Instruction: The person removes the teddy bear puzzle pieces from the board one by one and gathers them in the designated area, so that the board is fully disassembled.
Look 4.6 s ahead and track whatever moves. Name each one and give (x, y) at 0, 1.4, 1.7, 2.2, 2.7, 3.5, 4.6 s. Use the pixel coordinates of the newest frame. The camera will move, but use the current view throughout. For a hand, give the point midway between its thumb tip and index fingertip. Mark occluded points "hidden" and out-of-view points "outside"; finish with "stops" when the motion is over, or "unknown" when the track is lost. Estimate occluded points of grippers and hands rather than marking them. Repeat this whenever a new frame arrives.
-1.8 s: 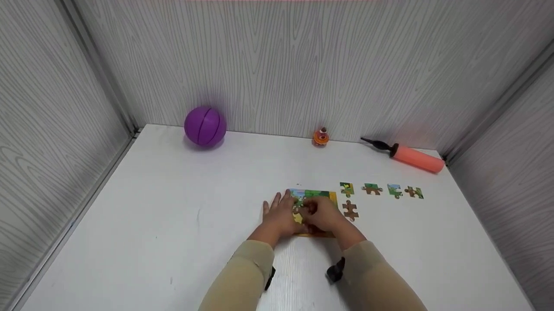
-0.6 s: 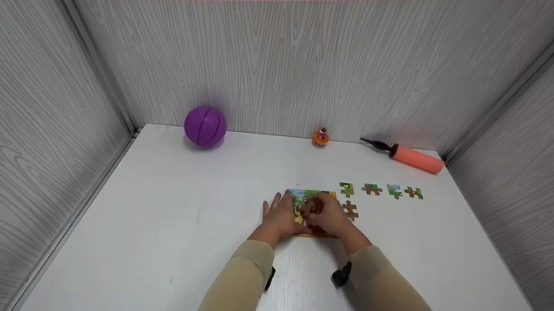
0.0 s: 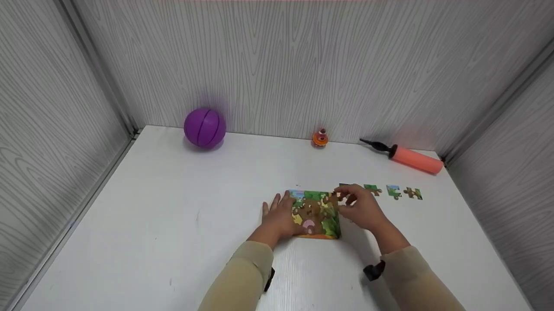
brown puzzle piece with yellow-green edge: (331, 200) (377, 212) (376, 212) (376, 212) (376, 211) hidden (376, 211)
right hand: (333, 195) (375, 207) (374, 208) (376, 209) (376, 208) (343, 195) (325, 222)

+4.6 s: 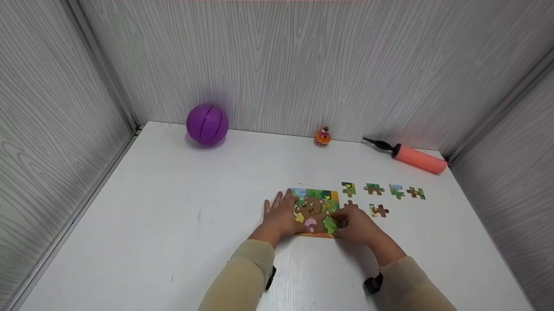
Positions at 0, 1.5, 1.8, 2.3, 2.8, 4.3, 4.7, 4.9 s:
green leafy corner puzzle piece: (330, 225) (331, 225) (331, 225) (332, 225) (350, 211) (401, 211) stops
right hand: (327, 220) (330, 222) (330, 222) (333, 225) (351, 209) (402, 210) stops

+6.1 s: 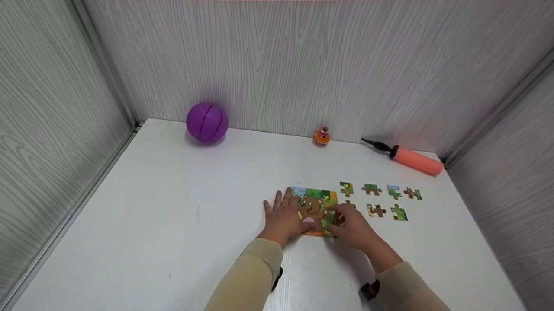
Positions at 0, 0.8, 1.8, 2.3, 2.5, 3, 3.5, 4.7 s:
pink and brown puzzle piece: (315, 224) (314, 223) (312, 224) (312, 222) (313, 223) (339, 214) (392, 199) (422, 215)
right hand: (323, 214) (313, 219) (314, 220) (315, 219) (315, 220) (341, 209) (392, 195) (423, 208)

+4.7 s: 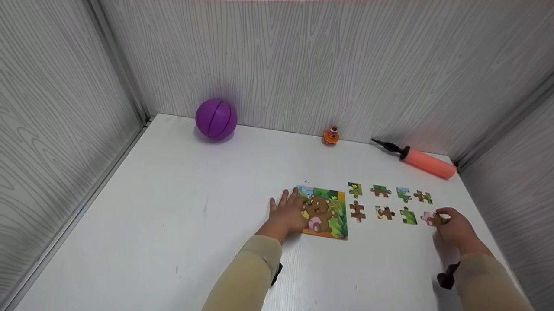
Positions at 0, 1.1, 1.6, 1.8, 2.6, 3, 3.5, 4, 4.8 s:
yellow and brown corner puzzle piece: (306, 219) (306, 219) (306, 219) (306, 219) (303, 220) (304, 218) (304, 217) (326, 220) (362, 235)
left hand: (306, 204) (307, 205) (306, 205) (307, 204) (295, 203) (295, 203) (296, 203) (297, 203) (302, 207)
right hand: (433, 212) (391, 202) (327, 207) (309, 214) (305, 217) (305, 214) (305, 211) (326, 215) (363, 234)

